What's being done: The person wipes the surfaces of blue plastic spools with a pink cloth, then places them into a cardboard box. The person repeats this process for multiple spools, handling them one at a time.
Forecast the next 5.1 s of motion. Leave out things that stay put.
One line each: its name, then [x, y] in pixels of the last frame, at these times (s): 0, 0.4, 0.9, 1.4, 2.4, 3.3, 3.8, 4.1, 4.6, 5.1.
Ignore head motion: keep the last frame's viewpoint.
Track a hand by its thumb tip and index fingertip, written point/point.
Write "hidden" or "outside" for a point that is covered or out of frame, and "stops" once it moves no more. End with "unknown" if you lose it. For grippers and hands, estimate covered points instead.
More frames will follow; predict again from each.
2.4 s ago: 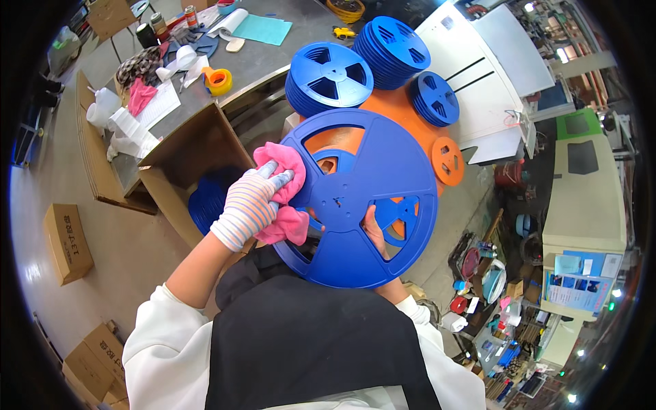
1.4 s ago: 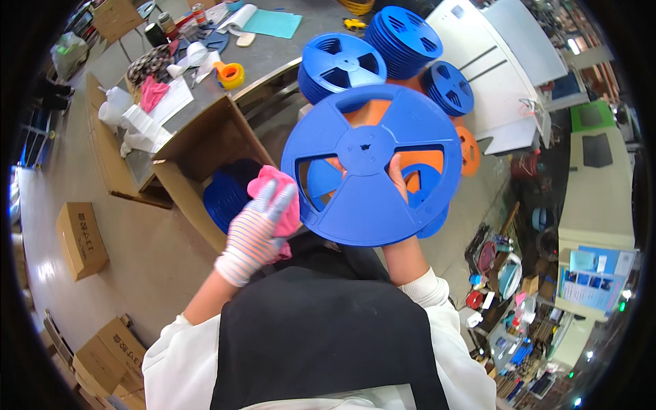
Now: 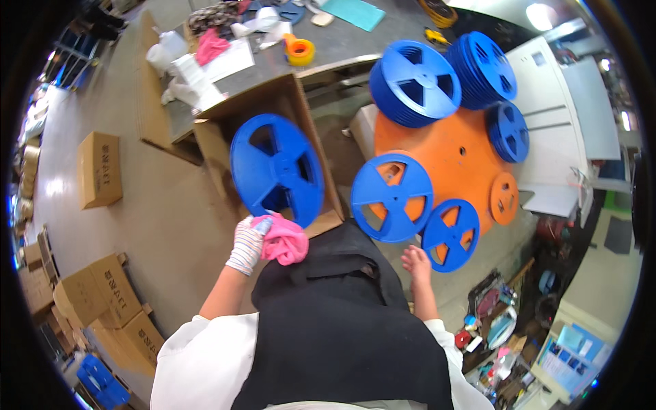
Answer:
pink cloth: [282, 239] [292, 228] [318, 270] [325, 233] [344, 219] [332, 246] [369, 233] [335, 197] [382, 211] [380, 193]
blue plastic spool: [392, 197] [392, 197] [410, 192] [455, 198] [430, 210] [450, 254] [481, 265] [487, 270] [441, 263] [443, 266]
left hand: [269, 220]/[270, 216] [286, 213]/[280, 205] [320, 284]/[322, 250] [318, 245]/[315, 205] [335, 222]/[350, 192] [317, 252]/[334, 212] [363, 237]/[375, 200] [339, 226]/[339, 169] [378, 242]/[408, 220] [360, 235]/[385, 198]
right hand: [412, 250]/[409, 247] [376, 243]/[383, 232] [364, 235]/[368, 226] [477, 247]/[469, 238] [469, 262]/[460, 253] [532, 262]/[530, 262] [476, 279]/[426, 232] [461, 281]/[453, 237] [413, 277]/[402, 243] [442, 276]/[407, 245]

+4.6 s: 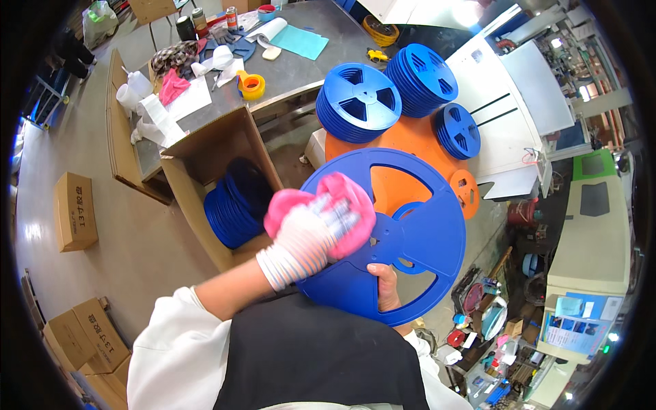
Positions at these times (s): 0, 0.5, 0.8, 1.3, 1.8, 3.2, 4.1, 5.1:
pink cloth: [328, 212] [326, 198] [361, 243] [369, 224] [367, 212] [276, 211] [243, 273] [216, 271]
blue plastic spool: [377, 237] [383, 241] [376, 236] [373, 235] [358, 226] [371, 199] [250, 185] [237, 193]
left hand: [330, 241]/[353, 216] [314, 238]/[332, 202] [347, 273]/[377, 254] [357, 249]/[388, 233] [349, 249]/[381, 242] [288, 237]/[294, 209] [229, 250]/[243, 243] [206, 253]/[219, 248]
right hand: [369, 267]/[355, 241] [396, 261]/[360, 242] [412, 245]/[369, 225] [408, 240]/[362, 218] [343, 259]/[331, 226] [387, 185]/[340, 182] [381, 203]/[372, 196] [290, 178]/[267, 182]

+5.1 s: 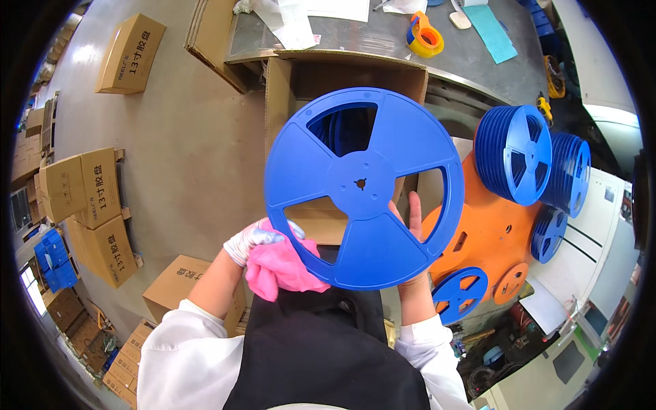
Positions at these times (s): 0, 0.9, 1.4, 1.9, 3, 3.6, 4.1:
pink cloth: [281, 266] [340, 182] [375, 227] [376, 195] [270, 246] [338, 219] [395, 268]
blue plastic spool: [364, 187] [399, 232] [405, 220] [384, 235] [315, 176] [380, 165] hidden
left hand: [279, 240]/[296, 233] [354, 216]/[372, 189] [370, 274]/[398, 262] [388, 227]/[411, 209] [262, 219]/[267, 205] [345, 218]/[337, 184] [364, 305]/[370, 212]
right hand: [441, 226]/[405, 195] [431, 247]/[398, 204] [443, 221]/[397, 201] [427, 234]/[380, 211] [369, 232]/[358, 233] [360, 245]/[371, 222] [407, 272]/[423, 240]

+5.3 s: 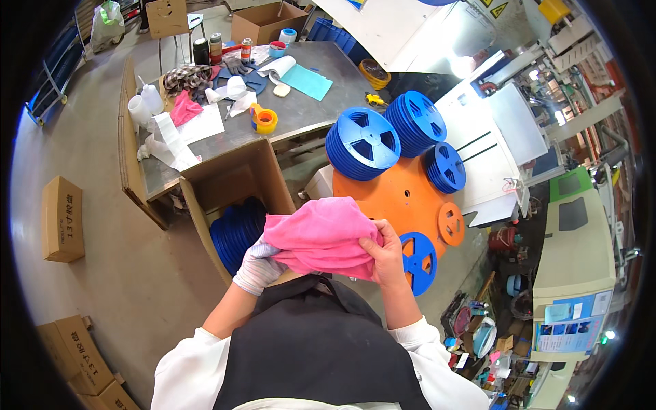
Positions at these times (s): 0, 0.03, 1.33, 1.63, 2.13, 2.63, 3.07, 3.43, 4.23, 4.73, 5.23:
pink cloth: [323, 238] [326, 237] [396, 232] [364, 213] [368, 227] [338, 230] [339, 236] [307, 259] [360, 319] [352, 309] [372, 357]
blue plastic spool: [414, 263] [414, 263] [414, 263] [414, 263] [406, 266] [423, 259] [444, 267] [457, 286] [466, 347] outside outside
left hand: [277, 247]/[288, 222] [276, 245]/[288, 221] [392, 223]/[384, 231] [364, 213]/[355, 210] [369, 218]/[358, 219] [337, 224]/[330, 220] [335, 229]/[334, 225] [300, 252]/[303, 247] [361, 314]/[358, 305] [359, 300]/[353, 295] [384, 354]/[380, 348]
right hand: [360, 240]/[362, 231] [363, 236]/[365, 230] [399, 248]/[400, 243] [392, 273]/[396, 272] [404, 298]/[395, 297] [433, 299]/[429, 294] [463, 312]/[452, 299] [408, 323]/[420, 316] [419, 376]/[429, 370] outside outside

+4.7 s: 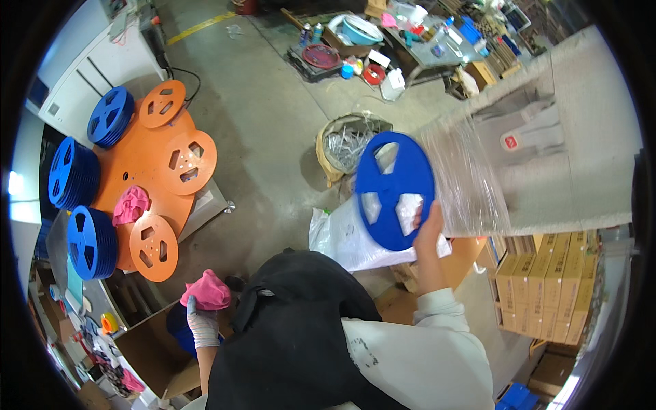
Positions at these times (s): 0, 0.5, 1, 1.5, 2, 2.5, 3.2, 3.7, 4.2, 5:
pink cloth: [207, 291] [271, 266] [354, 214] [350, 221] [294, 245] [152, 285] [147, 357] [152, 342] [138, 353] [139, 357]
blue plastic spool: [395, 191] [449, 210] [453, 221] [414, 196] hidden hidden hidden hidden hidden hidden
stack of blue spools: [91, 243] [91, 243] [91, 243] [91, 243] [91, 243] [91, 243] [91, 243] [102, 236] [81, 252] [113, 294]
white woven sack: [354, 238] [354, 238] [375, 227] [379, 237] [362, 242] hidden hidden hidden hidden hidden
left hand: [189, 297]/[196, 285] [268, 252]/[265, 247] [387, 225]/[386, 218] [376, 233]/[373, 229] [286, 223]/[292, 220] [140, 310]/[151, 283] [145, 366]/[149, 357] [148, 352]/[159, 346] [136, 360]/[141, 355] [149, 362]/[136, 358]
right hand: [433, 199]/[421, 207] [469, 221]/[467, 226] [466, 223]/[463, 234] [421, 198]/[422, 204] [370, 230]/[377, 217] [151, 274]/[145, 261] [112, 268]/[104, 258] [127, 265]/[123, 260] [87, 269]/[88, 267] [79, 283]/[88, 282]

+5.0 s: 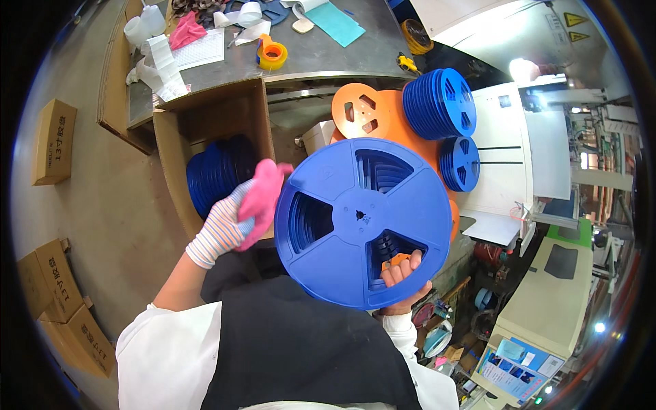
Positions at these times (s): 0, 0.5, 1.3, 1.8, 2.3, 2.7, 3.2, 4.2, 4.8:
pink cloth: [262, 200] [309, 235] [320, 218] [368, 245] [367, 223] [393, 250] [422, 273] [318, 249] [262, 279]
stack of blue spools: [362, 222] [406, 253] [421, 282] [399, 266] [401, 275] [405, 282] [407, 285] [396, 273] [388, 263]
blue plastic spool: hidden [370, 226] [356, 196] stops
blue plastic spool: hidden hidden [422, 282] [403, 269] [402, 275] [406, 283] [408, 286] [404, 270] [304, 194]
left hand: [255, 221]/[259, 187] [316, 246]/[309, 245] [325, 208]/[327, 196] [383, 272]/[390, 262] [377, 212]/[376, 208] [381, 276]/[404, 269] [397, 294]/[426, 286] [304, 264]/[327, 245] [257, 254]/[266, 250]
right hand: [430, 281]/[415, 266] [443, 269]/[434, 254] [453, 341]/[445, 333] [449, 327]/[432, 316] [443, 342]/[425, 329] [440, 347]/[424, 333] [435, 342]/[418, 330] [453, 320]/[441, 316] [433, 278]/[419, 265]

